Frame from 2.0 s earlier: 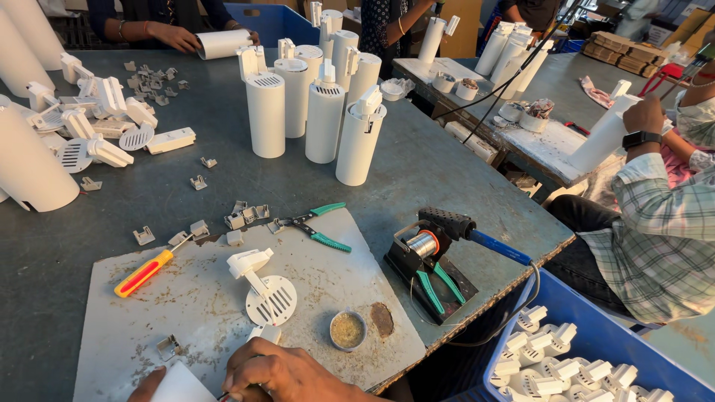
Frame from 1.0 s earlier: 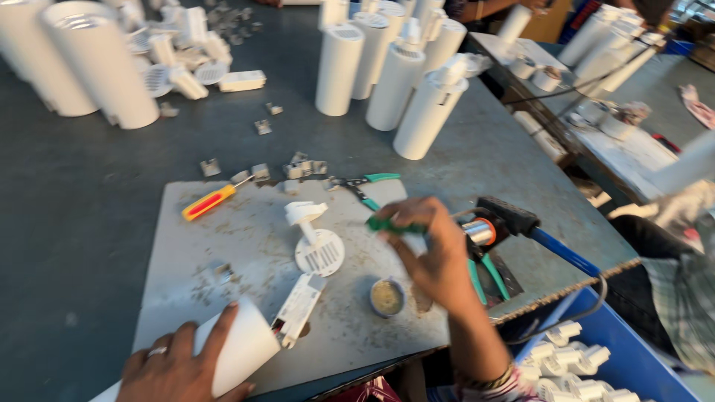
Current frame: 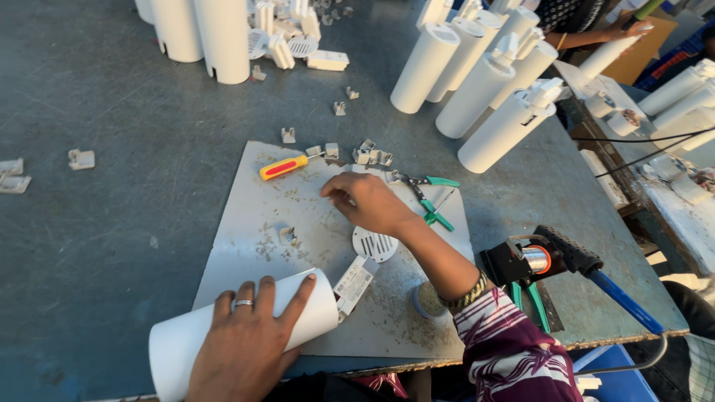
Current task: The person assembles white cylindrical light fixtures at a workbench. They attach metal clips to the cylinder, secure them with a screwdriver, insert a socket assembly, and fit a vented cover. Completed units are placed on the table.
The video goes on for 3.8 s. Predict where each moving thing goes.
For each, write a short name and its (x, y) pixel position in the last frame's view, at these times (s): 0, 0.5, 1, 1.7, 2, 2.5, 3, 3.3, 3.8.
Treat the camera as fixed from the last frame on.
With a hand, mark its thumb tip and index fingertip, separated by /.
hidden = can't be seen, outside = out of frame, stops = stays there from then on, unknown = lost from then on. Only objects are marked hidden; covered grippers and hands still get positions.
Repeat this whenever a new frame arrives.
white cylindrical housing: (246, 333) (252, 286) (256, 260) (239, 251) (241, 252) (223, 258) (234, 246) (238, 246) (234, 262)
small grey clip: (287, 234) (285, 208) (344, 234) (313, 243) (308, 250) (346, 230) (317, 252) (317, 250) (313, 263)
left hand: (295, 351)/(311, 277) (265, 289)/(297, 261) (286, 298)/(310, 246) (240, 257)/(255, 231) (239, 259)/(259, 236) (257, 269)/(276, 231) (275, 261)/(286, 226) (279, 275)/(286, 238) (280, 296)/(283, 259)
right hand: (333, 204)/(324, 194) (287, 217)/(272, 199) (332, 227)/(347, 220) (307, 239)/(316, 232) (298, 245)/(313, 243) (334, 235)/(337, 221) (314, 250)/(312, 234) (318, 246)/(316, 231) (317, 260)/(313, 248)

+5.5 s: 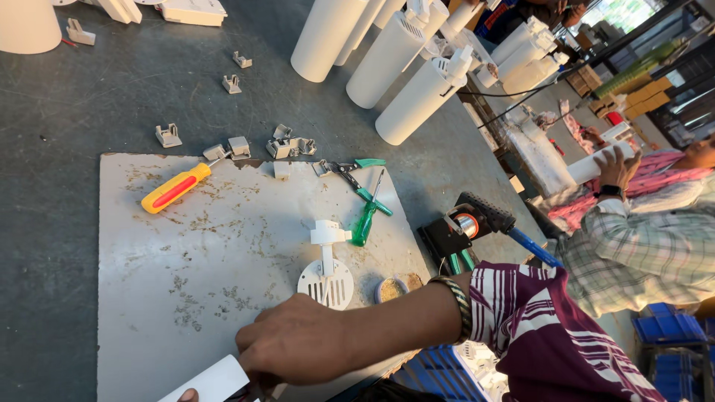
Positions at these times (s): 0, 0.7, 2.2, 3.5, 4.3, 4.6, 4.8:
white cylindrical housing: (207, 386) outside outside outside outside outside outside
vented cover with adapter and driver: (325, 284) (325, 284) (325, 284) (325, 284) (363, 256) (448, 218) (350, 276)
green-handled screwdriver: (365, 218) (365, 218) (370, 369) hidden outside stops
left hand: outside/(210, 370) outside/(233, 401) outside outside outside outside outside
right hand: (269, 386)/(265, 374) (389, 242)/(397, 225) outside (312, 385)/(306, 336) (524, 340)/(559, 328) outside outside

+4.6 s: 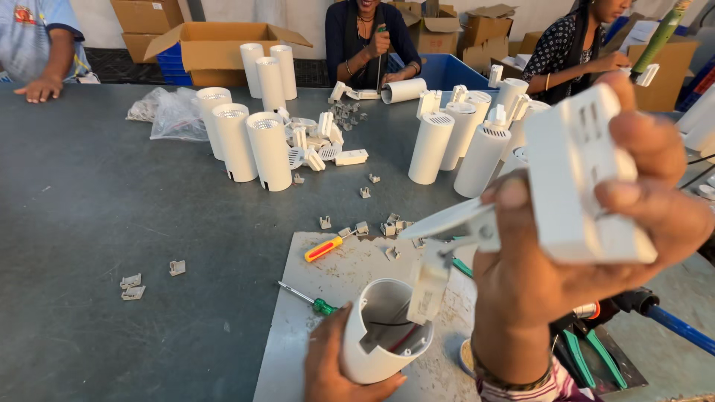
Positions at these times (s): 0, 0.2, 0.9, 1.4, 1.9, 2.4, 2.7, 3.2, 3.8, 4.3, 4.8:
white cylindrical housing: (382, 335) (377, 340) (353, 332) (384, 353) (384, 353) (384, 353) (384, 353) (384, 353) (384, 353) (384, 353) (405, 320)
vented cover with adapter and driver: (464, 218) (358, 248) (361, 294) (382, 280) (425, 302) (389, 258) (382, 265) (404, 287) (426, 269) (485, 235) (466, 256)
left hand: (394, 376)/(345, 307) (392, 377)/(344, 305) (356, 341)/(355, 289) (372, 316)/(373, 286) (443, 334)/(427, 295) (411, 274)/(376, 264) (401, 236)/(376, 238) (410, 247)/(424, 220) (424, 228)/(425, 232) (442, 288)/(424, 259) (423, 294)/(434, 249)
right hand: (494, 187)/(577, 184) (382, 229)/(425, 230) (402, 312)/(396, 280) (426, 253)/(412, 209) (426, 234)/(420, 217) (395, 216)/(390, 207) (395, 220)/(387, 187) (441, 249)/(442, 172) (425, 243)/(447, 176) (506, 214)/(538, 159) (487, 249)/(524, 184)

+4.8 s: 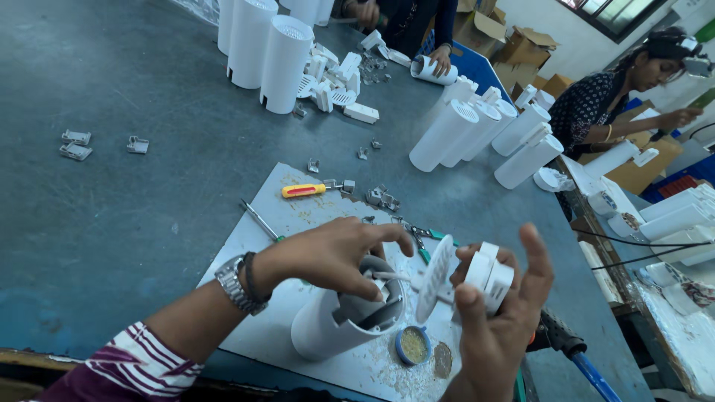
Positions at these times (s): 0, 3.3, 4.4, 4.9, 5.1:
white cylindrical housing: (341, 315) outside stops
white cylindrical housing: (284, 65) (284, 65) (284, 65) (260, 34) (252, 42)
left hand: (370, 295)/(399, 251) outside unknown
right hand: (461, 280)/(526, 226) (262, 255)/(261, 244) unknown

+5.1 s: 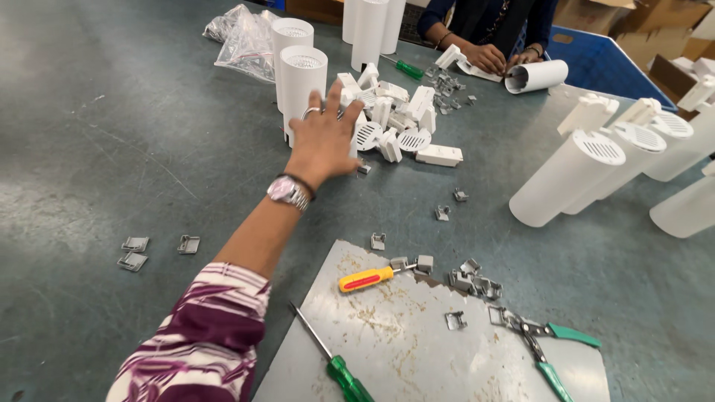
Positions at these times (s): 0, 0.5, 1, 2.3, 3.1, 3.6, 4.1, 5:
white cylindrical housing: (335, 136) (237, 281) outside (230, 263) outside outside outside outside
left hand: (367, 157)/(372, 87) (201, 290)/(163, 240) outside/(67, 362) (249, 250)/(269, 244) (169, 335)/(208, 289) outside/(53, 362) outside/(73, 355) outside

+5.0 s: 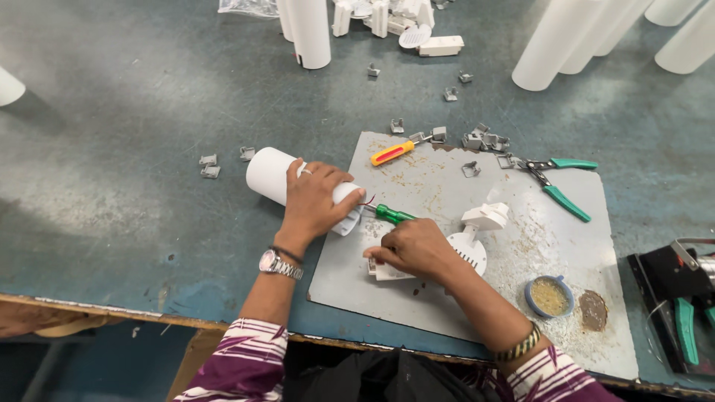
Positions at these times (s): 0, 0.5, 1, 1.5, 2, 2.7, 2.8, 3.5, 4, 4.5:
white cylindrical housing: (304, 190) (301, 211) (288, 230) (292, 215) (296, 212) stops
vented cover with adapter and driver: (465, 255) (465, 255) (465, 255) (465, 255) (465, 255) (456, 242) (453, 242) (441, 229) (435, 235) (435, 235)
green-handled screwdriver: (388, 213) (388, 213) (388, 213) (388, 213) (388, 213) (388, 213) (388, 213) (388, 213) (390, 197) (406, 169)
left hand: (370, 190)/(354, 178) (365, 191)/(344, 204) (353, 250)/(346, 226) (358, 242)/(346, 211) (351, 252)/(351, 246) (355, 268)/(355, 265) (354, 269)/(354, 267) (352, 272)/(352, 269) (355, 268)/(353, 266) (355, 261)/(357, 261)
right hand: (371, 254)/(393, 254) (363, 247)/(362, 237) (358, 249)/(351, 238) (353, 249)/(353, 244) (362, 255)/(363, 250) (395, 279)/(384, 248) (395, 278)/(380, 253) (391, 272)/(377, 249) (404, 208)/(406, 194) (417, 176)/(428, 142)

